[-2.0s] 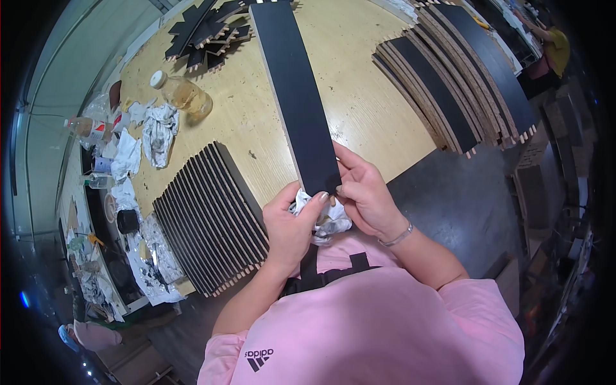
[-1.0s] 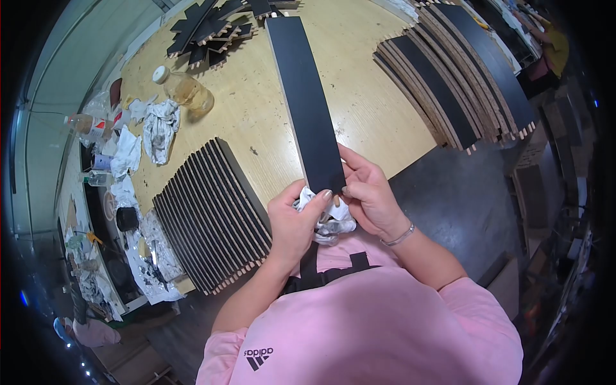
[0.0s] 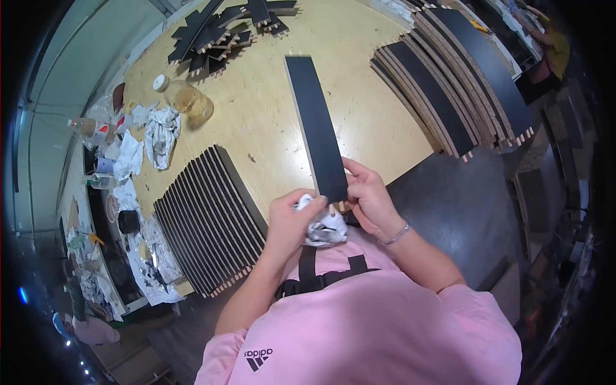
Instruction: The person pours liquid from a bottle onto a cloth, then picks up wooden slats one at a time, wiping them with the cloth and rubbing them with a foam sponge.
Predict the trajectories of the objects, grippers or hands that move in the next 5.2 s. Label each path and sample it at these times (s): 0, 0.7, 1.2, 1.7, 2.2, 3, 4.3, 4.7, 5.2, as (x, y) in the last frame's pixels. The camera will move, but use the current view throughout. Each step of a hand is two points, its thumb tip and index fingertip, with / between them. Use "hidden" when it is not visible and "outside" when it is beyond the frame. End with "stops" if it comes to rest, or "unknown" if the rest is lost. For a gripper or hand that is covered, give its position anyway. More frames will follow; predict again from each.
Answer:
black wooden slat with dowels: (317, 125) (275, 135) stops
stained white cloth: (325, 224) (294, 190) (268, 178) (201, 193) (215, 200) (182, 210) (221, 208) (213, 211) (200, 234)
clear bottle of yellow liquid with white cap: (187, 99) (187, 99) (187, 99) (187, 99) (187, 99) (180, 105) (251, 157) (247, 148) (185, 97)
left hand: (318, 199)/(319, 195) (264, 179)/(273, 162) (231, 199)/(234, 191) (187, 208)/(185, 186) (230, 221)/(208, 183) (175, 211)/(174, 194) (197, 196)/(209, 184) (192, 200)/(204, 189) (179, 231)/(190, 217)
right hand: (346, 195)/(333, 158) (308, 192)/(300, 188) (310, 150)/(304, 154) (238, 195)/(231, 178) (206, 180)/(210, 182) (170, 125)/(170, 93) (250, 167)/(228, 152) (244, 156)/(226, 139) (175, 115)/(179, 85)

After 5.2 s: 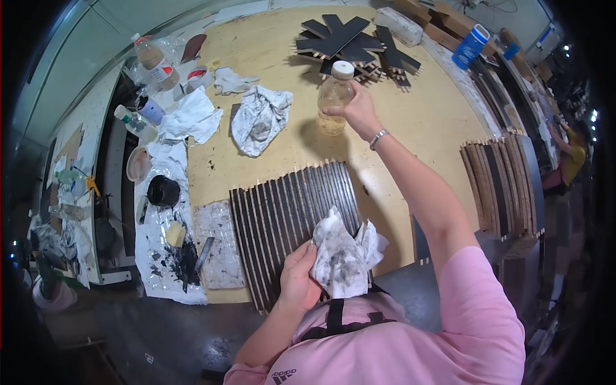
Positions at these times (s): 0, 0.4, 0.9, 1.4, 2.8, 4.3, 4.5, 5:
black wooden slat with dowels: (421, 239) (421, 239) (446, 212) (438, 221) (439, 216) (446, 221) (442, 223) (441, 226)
stained white cloth: (345, 254) (366, 248) (407, 236) (405, 173) (416, 220) (422, 238) (414, 213) (412, 179)
clear bottle of yellow liquid with white cap: (335, 100) (328, 112) stops
left hand: (312, 244)/(330, 233) (345, 238)/(359, 227) (428, 250)/(437, 240) (416, 191)/(421, 187) (430, 242)/(435, 240) (433, 267)/(447, 259) (428, 234)/(440, 228) (424, 208)/(432, 203)
right hand: (325, 113)/(336, 85) (397, 170)/(404, 146) (422, 259)/(437, 252) (424, 267)/(439, 259) (422, 266)/(438, 260) (436, 267)/(429, 265) (434, 268)/(425, 268) (434, 269)/(423, 268)

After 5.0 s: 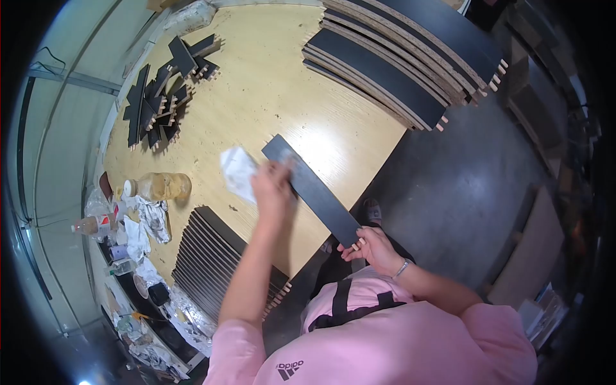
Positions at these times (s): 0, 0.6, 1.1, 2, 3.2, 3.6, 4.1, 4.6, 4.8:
black wooden slat with dowels: (313, 192) (312, 191) (317, 201) (332, 173) (304, 257) (280, 226) (292, 189) (284, 203) (266, 221)
stained white cloth: (244, 173) (258, 200) (306, 223) (321, 224) (267, 298) (255, 266) (264, 268) (238, 259) (232, 264)
left hand: (290, 180)/(295, 167) (319, 216)/(323, 200) (336, 235)/(341, 225) (354, 264)/(363, 258) (276, 289)/(281, 275) (189, 252)/(207, 243) (211, 254)/(222, 247) (174, 255)/(182, 244) (186, 284)/(192, 268)
right hand: (359, 230)/(344, 237) (352, 218)/(342, 229) (360, 218)/(347, 238) (379, 197)/(360, 218) (353, 209)/(295, 205) (339, 256)/(338, 226) (337, 233)/(348, 195) (317, 242)/(330, 213) (304, 254)/(312, 235)

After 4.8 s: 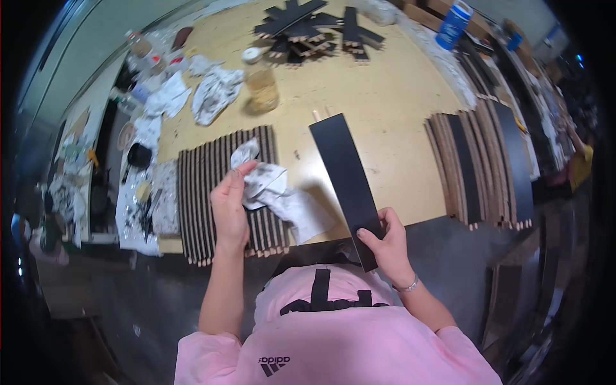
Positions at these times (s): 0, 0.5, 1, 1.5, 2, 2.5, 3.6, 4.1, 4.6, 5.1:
black wooden slat with dowels: (350, 187) (260, 206) (184, 218) (188, 210) (192, 216) (195, 216) (204, 200) (207, 221) (239, 206) (304, 213)
stained white cloth: (276, 193) (229, 186) (229, 186) (229, 186) (229, 186) (229, 186) (229, 186) (229, 186) (229, 186) (265, 176)
yellow foam sponge: (142, 192) (142, 192) (142, 190) (171, 248) (156, 196) (142, 169) (176, 203) (146, 172) (138, 187) (144, 190)
left hand: (237, 170)/(251, 164) (189, 218)/(201, 223) (139, 200)/(131, 194) (158, 252)/(150, 237) (143, 210)/(140, 199) (132, 183)/(127, 171) (156, 209)/(155, 199) (136, 189)/(132, 174) (141, 186)/(136, 173) (269, 202)/(266, 186)
right hand: (357, 231)/(372, 223) (259, 248)/(272, 240) (175, 243)/(180, 234) (180, 237)/(185, 231) (186, 243)/(191, 236) (190, 243)/(196, 233) (203, 227)/(204, 222) (208, 248)/(211, 242) (231, 238)/(235, 232) (293, 245)/(292, 236)

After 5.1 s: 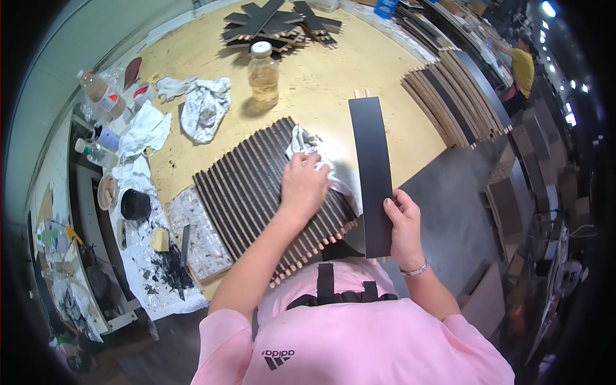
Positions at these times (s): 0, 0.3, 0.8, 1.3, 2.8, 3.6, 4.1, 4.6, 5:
black wooden slat with dowels: (373, 173) (378, 162) (396, 153) (439, 107) stops
stained white cloth: (316, 159) (399, 198) (292, 146) (290, 145) (340, 181) (317, 121) (378, 188) (400, 190) (316, 168)
black wooden slat with dowels: (337, 188) (337, 188) (337, 188) (337, 188) (385, 132) (365, 181) (358, 144) (382, 131) (387, 129)
left hand: (329, 182)/(321, 168) (379, 216)/(385, 211) (286, 165)/(281, 165) (289, 168)/(284, 170) (345, 208)/(342, 202) (319, 137)/(315, 135) (379, 228)/(391, 220) (390, 222)/(401, 214) (354, 187)/(351, 171)
right hand: (386, 199)/(378, 195) (399, 198)/(389, 196) (414, 181)/(426, 161) (445, 114)/(448, 105) (396, 142)/(372, 142) (381, 175)/(353, 178) (384, 155)/(360, 152) (400, 138)/(372, 139) (404, 137)/(377, 133)

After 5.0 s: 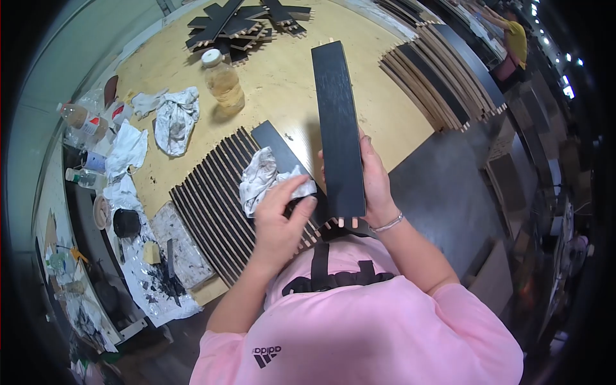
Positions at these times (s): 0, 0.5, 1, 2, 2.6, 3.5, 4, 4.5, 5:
stained white cloth: (269, 180) (255, 183) stops
yellow foam sponge: (151, 252) (151, 252) (151, 252) (136, 252) (222, 216) (258, 225) (288, 208) (321, 260) (297, 222)
black wooden slat with dowels: (340, 130) (309, 151) (291, 170) (254, 222) (279, 209) (299, 202) (306, 171) (340, 145) (313, 175)
left hand: (310, 198)/(306, 179) (302, 213)/(303, 198) (256, 210)/(262, 201) (147, 258)/(132, 253) (227, 242)/(224, 222) (250, 241)/(250, 221) (286, 237)/(293, 218) (307, 271)/(322, 257) (289, 242)/(305, 224)
right hand: (366, 134)/(335, 132) (334, 169)/(315, 147) (315, 203)/(303, 187) (283, 224)/(278, 218) (309, 217)/(299, 196) (331, 216)/(326, 203) (330, 184)/(324, 180) (350, 146)/(346, 143) (328, 178)/(320, 174)

